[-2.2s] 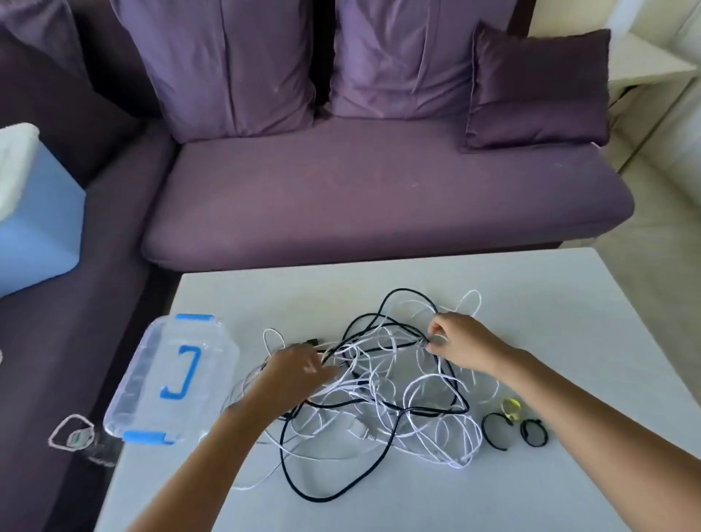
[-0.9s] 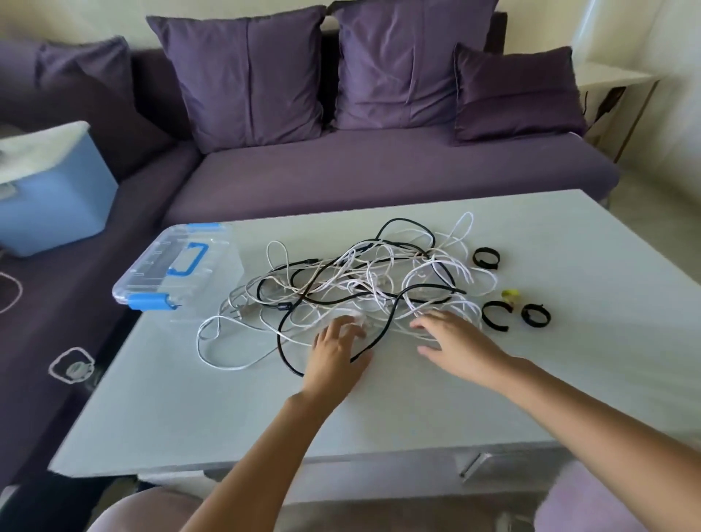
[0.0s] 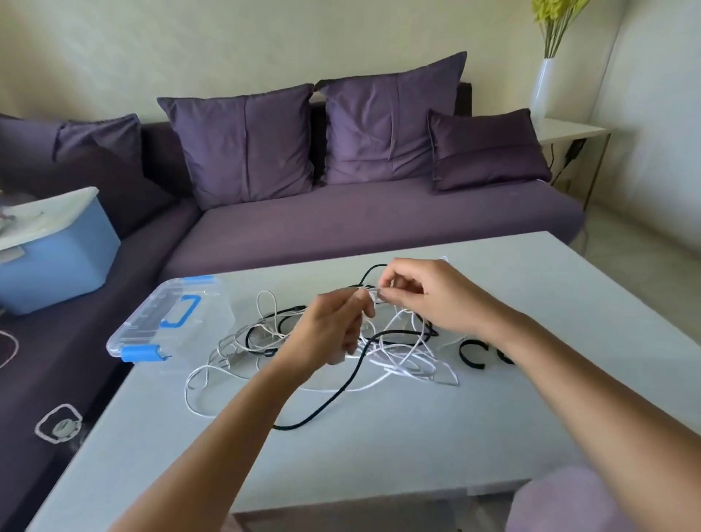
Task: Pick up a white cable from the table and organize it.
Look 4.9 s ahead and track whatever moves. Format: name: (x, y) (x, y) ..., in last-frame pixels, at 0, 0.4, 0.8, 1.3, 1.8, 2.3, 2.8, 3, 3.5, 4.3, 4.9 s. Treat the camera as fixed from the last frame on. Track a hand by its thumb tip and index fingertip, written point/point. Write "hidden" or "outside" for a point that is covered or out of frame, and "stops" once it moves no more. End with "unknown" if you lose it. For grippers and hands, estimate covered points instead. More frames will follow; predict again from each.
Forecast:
white power cable with plug: (396, 335) (370, 310) (370, 291) (379, 318) (371, 330) (347, 304) (375, 251) (377, 271) (390, 352) (364, 347) (370, 351)
left hand: (359, 288)/(364, 314) (229, 250)/(231, 254) (230, 280)/(221, 270) (325, 334)/(340, 321) (258, 243)/(264, 265) (241, 264)/(248, 264) (283, 294)/(281, 294) (258, 300)/(233, 294) (351, 314)/(352, 297) (267, 271)/(277, 287) (362, 310)/(371, 311)
right hand: (385, 295)/(386, 298) (414, 297)/(414, 310) (437, 234)/(419, 239) (405, 256)/(385, 266) (397, 320)/(395, 320) (373, 300)/(377, 315) (312, 114)/(319, 142) (339, 164)/(343, 183) (345, 294)/(359, 310) (380, 312)/(371, 318) (378, 320)/(358, 294)

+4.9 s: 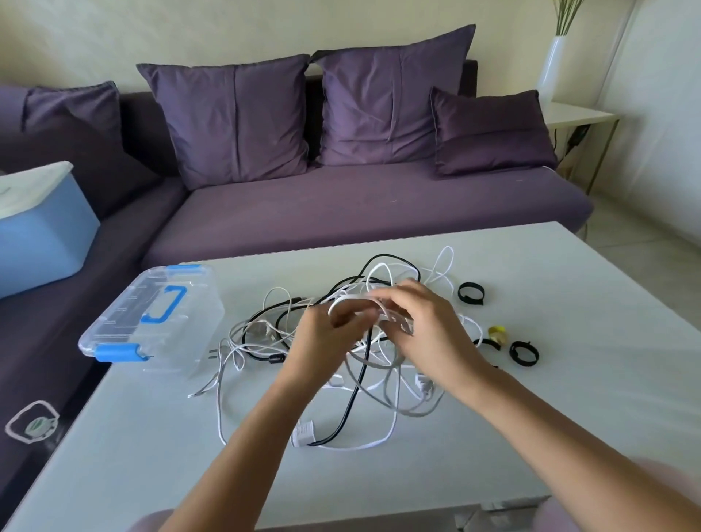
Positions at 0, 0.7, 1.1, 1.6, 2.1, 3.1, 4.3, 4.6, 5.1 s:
white power cable with plug: (378, 356) (391, 336) (405, 333) (404, 330) (400, 324) (402, 321) (396, 337) stops
left hand: (372, 313)/(382, 315) (258, 283)/(264, 280) (344, 349)/(346, 328) (410, 335)/(410, 324) (396, 317)/(393, 319) (368, 320)/(378, 338) (399, 372)/(425, 342) (400, 356)/(405, 338) (388, 361)/(354, 299)
right hand: (389, 324)/(367, 294) (412, 299)/(416, 304) (446, 267)/(451, 294) (390, 295)/(415, 312) (404, 307)/(417, 287) (443, 288)/(436, 284) (421, 337)/(406, 313) (397, 344)/(392, 316) (425, 327)/(391, 303)

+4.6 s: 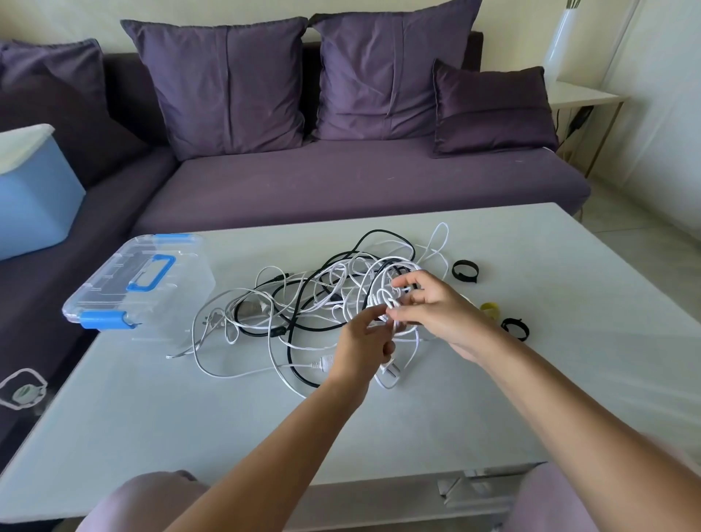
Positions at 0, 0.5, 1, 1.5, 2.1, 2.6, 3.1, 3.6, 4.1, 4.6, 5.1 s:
white power cable with plug: (389, 307) (386, 310) (392, 316) (385, 315) (398, 324) (387, 311) (394, 303) (396, 282) (385, 318) (383, 300) (389, 329)
left hand: (392, 329)/(398, 311) (380, 334)/(348, 271) (373, 325)/(362, 304) (398, 329)/(403, 333) (369, 311)/(394, 318) (369, 315)/(376, 309) (333, 292)/(345, 300) (315, 254)/(322, 240) (325, 254)/(348, 264) (313, 242)/(326, 248) (373, 328)/(384, 331)
right hand: (390, 316)/(386, 288) (419, 300)/(385, 276) (410, 305)/(411, 297) (383, 302)/(401, 320) (392, 270)/(412, 301) (400, 293)/(396, 267) (439, 275)/(447, 286) (449, 228)/(433, 242) (406, 302)/(388, 264) (421, 252)/(420, 256) (384, 293)/(370, 269)

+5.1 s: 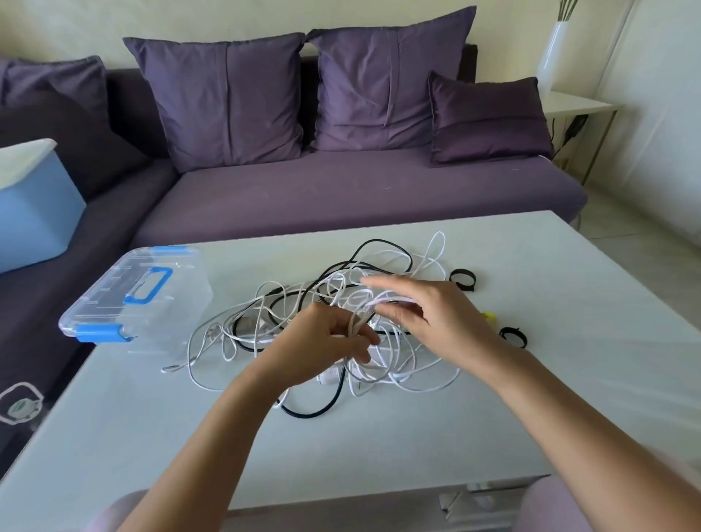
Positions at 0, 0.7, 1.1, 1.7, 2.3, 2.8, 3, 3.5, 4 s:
white power cable with plug: (383, 340) (393, 364) (379, 359) (384, 360) (401, 315) (392, 344) (392, 337) (368, 311) (348, 329)
left hand: (367, 339)/(379, 342) (362, 327)/(362, 317) (365, 326)/(363, 330) (366, 323)/(361, 317) (336, 332)/(332, 348) (391, 339)/(382, 367) (354, 327)/(341, 363) (192, 230)/(220, 236) (323, 303)/(305, 330)
right hand: (378, 304)/(364, 280) (391, 318)/(407, 338) (377, 317)/(368, 298) (375, 317)/(377, 328) (506, 236)/(496, 245) (442, 249)/(433, 254) (440, 256)/(431, 269) (493, 241)/(476, 248) (337, 319)/(330, 281)

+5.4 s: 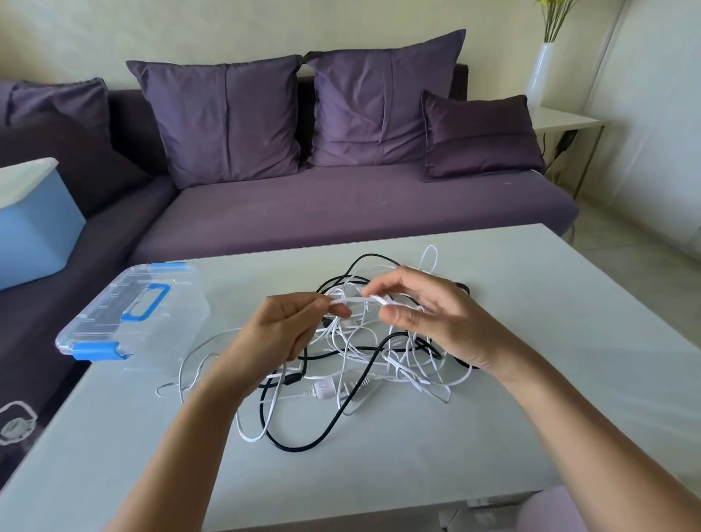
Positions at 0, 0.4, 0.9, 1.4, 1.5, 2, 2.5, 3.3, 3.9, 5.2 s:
white power cable with plug: (372, 340) (377, 334) (368, 341) (373, 338) (373, 338) (378, 356) (371, 362) (391, 347) (387, 319) (364, 351)
left hand: (317, 296)/(341, 313) (325, 337)/(332, 354) (355, 317)/(373, 330) (334, 330)/(328, 347) (330, 320)/(320, 349) (346, 321)/(348, 346) (368, 332)/(370, 350) (404, 324)/(441, 350) (321, 293)/(330, 306) (289, 315)/(308, 277)
right hand: (380, 314)/(367, 298) (415, 277)/(417, 277) (391, 290)/(385, 290) (478, 253)/(473, 262) (507, 241)/(486, 234) (421, 275)/(425, 281) (374, 331)/(368, 336) (413, 268)/(407, 288) (494, 225)/(463, 229) (345, 226)/(358, 259)

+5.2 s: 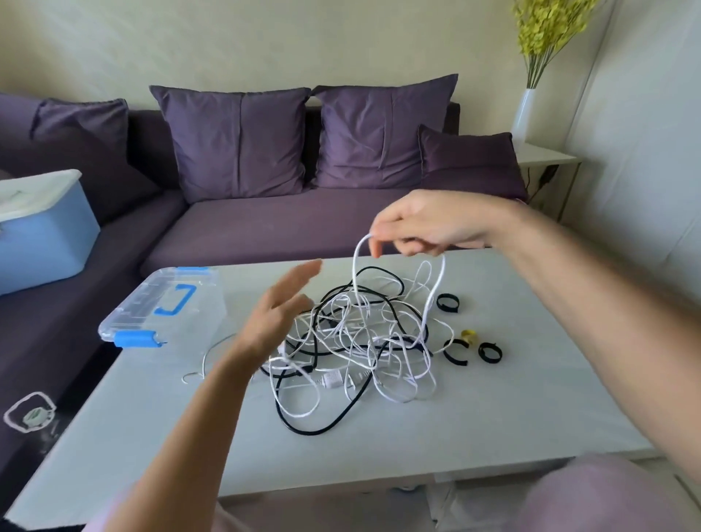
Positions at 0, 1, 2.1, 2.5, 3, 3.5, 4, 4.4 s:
white power cable with plug: (378, 329) (342, 337) (345, 365) (346, 352) (347, 337) (348, 354) (334, 356) (341, 352)
left hand: (317, 304)/(329, 276) (268, 324)/(268, 290) (310, 368)/(341, 372) (339, 335)/(358, 343) (227, 290)/(200, 314) (243, 291)/(263, 299) (227, 294)/(227, 299) (259, 327)/(271, 312)
right hand: (366, 234)/(375, 259) (336, 268)/(368, 287) (382, 319)/(379, 327) (390, 308)/(379, 321) (472, 282)/(461, 274) (475, 318)/(459, 307) (349, 345)/(351, 351) (357, 322)/(352, 330)

